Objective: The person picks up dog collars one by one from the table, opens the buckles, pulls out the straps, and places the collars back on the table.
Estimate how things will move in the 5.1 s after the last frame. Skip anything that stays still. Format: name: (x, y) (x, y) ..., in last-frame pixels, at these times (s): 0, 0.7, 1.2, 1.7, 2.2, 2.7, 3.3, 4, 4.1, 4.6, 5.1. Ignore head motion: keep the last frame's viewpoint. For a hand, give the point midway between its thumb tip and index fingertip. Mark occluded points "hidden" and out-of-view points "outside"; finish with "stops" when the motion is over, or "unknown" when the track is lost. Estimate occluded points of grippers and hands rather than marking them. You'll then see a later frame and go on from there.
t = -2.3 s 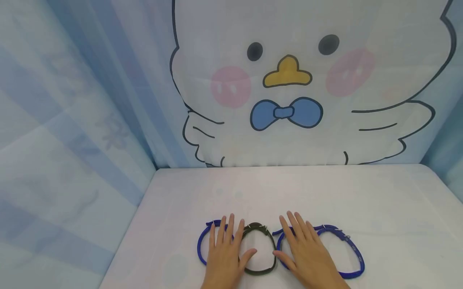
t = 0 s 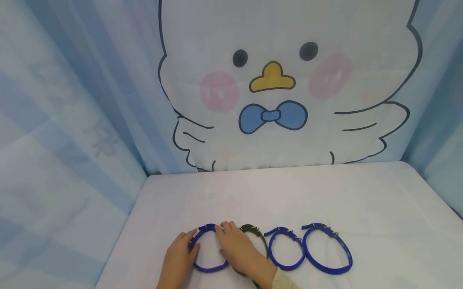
blue dog collar: (210, 248) (209, 247) (209, 245) (216, 242) (226, 239) (237, 237) (254, 236) (264, 233) (265, 233) (264, 236) (265, 239)
left hand: (200, 236) (196, 237) (196, 235) (202, 232) (210, 230) (220, 227) (237, 227) (246, 225) (247, 223) (249, 217) (251, 218)
right hand: (219, 237) (220, 234) (220, 233) (228, 231) (239, 228) (249, 222) (267, 221) (275, 218) (276, 218) (275, 219) (271, 219)

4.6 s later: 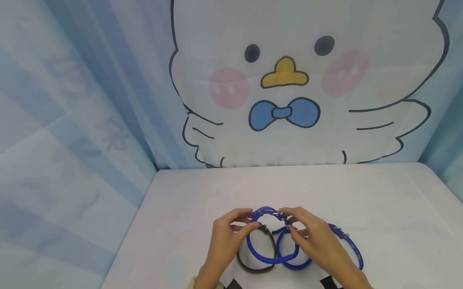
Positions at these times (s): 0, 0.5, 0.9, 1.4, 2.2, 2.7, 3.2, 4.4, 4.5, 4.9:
blue dog collar: (273, 235) (273, 238) (276, 241) (275, 242) (277, 244) (276, 243) (280, 246) (278, 242) (275, 240) (271, 240)
left hand: (258, 215) (259, 217) (263, 220) (265, 221) (266, 223) (266, 222) (267, 225) (270, 228) (268, 226) (262, 220)
right hand: (284, 218) (280, 218) (270, 215) (270, 218) (275, 215) (275, 211) (272, 211) (278, 213) (276, 214) (271, 218)

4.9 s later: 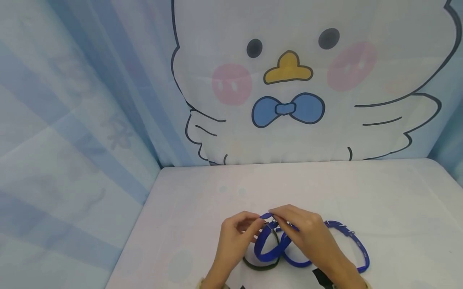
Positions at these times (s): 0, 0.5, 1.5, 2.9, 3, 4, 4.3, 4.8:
left hand: (265, 218) (272, 227) (278, 227) (281, 229) (281, 229) (280, 226) (278, 225) (275, 223)
right hand: (274, 216) (273, 217) (276, 214) (279, 210) stops

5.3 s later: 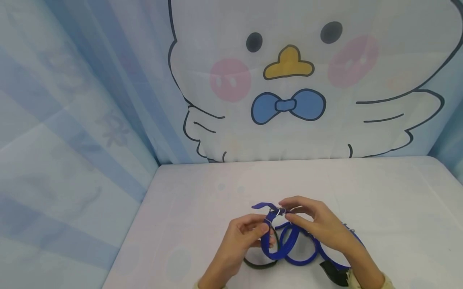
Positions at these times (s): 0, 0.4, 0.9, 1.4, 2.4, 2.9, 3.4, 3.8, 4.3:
blue dog collar: (279, 232) (281, 231) (282, 231) (281, 231) (276, 223) (275, 228) (290, 252) (295, 258) (299, 255)
left hand: (271, 219) (270, 217) (267, 216) (264, 214) (247, 205) (243, 204) (245, 204) (251, 202) (258, 202)
right hand: (283, 208) (282, 211) (283, 210) (286, 212) (297, 211) (301, 212) (309, 205) (297, 204) (262, 212)

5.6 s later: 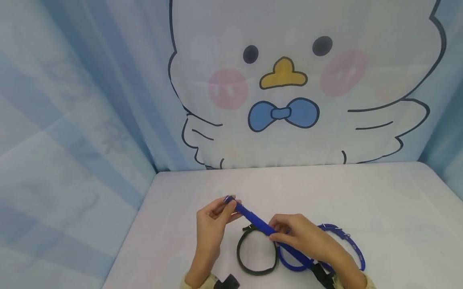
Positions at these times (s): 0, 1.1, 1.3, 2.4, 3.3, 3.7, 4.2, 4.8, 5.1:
blue dog collar: (287, 244) (297, 226) (295, 225) (277, 215) (275, 205) (272, 199) (270, 189) stops
left hand: (237, 198) (217, 196) (213, 197) (203, 198) (207, 193) (208, 188) (210, 181) (214, 178) (217, 179)
right hand: (268, 234) (303, 229) (310, 229) (346, 221) (342, 207) (336, 199) (330, 186) (323, 180) (324, 182)

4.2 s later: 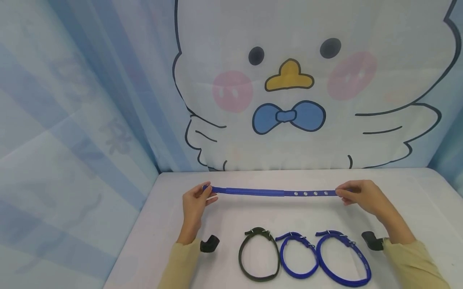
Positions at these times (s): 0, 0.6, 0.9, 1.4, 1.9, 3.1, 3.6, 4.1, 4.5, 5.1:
left hand: (212, 183) (217, 180) (219, 181) (220, 183) (217, 184) (213, 183) (220, 189) (225, 200) (233, 212) (244, 229)
right hand: (335, 191) (328, 184) (329, 186) (330, 188) (331, 188) (321, 183) (306, 195) (293, 209) (281, 219) (270, 232)

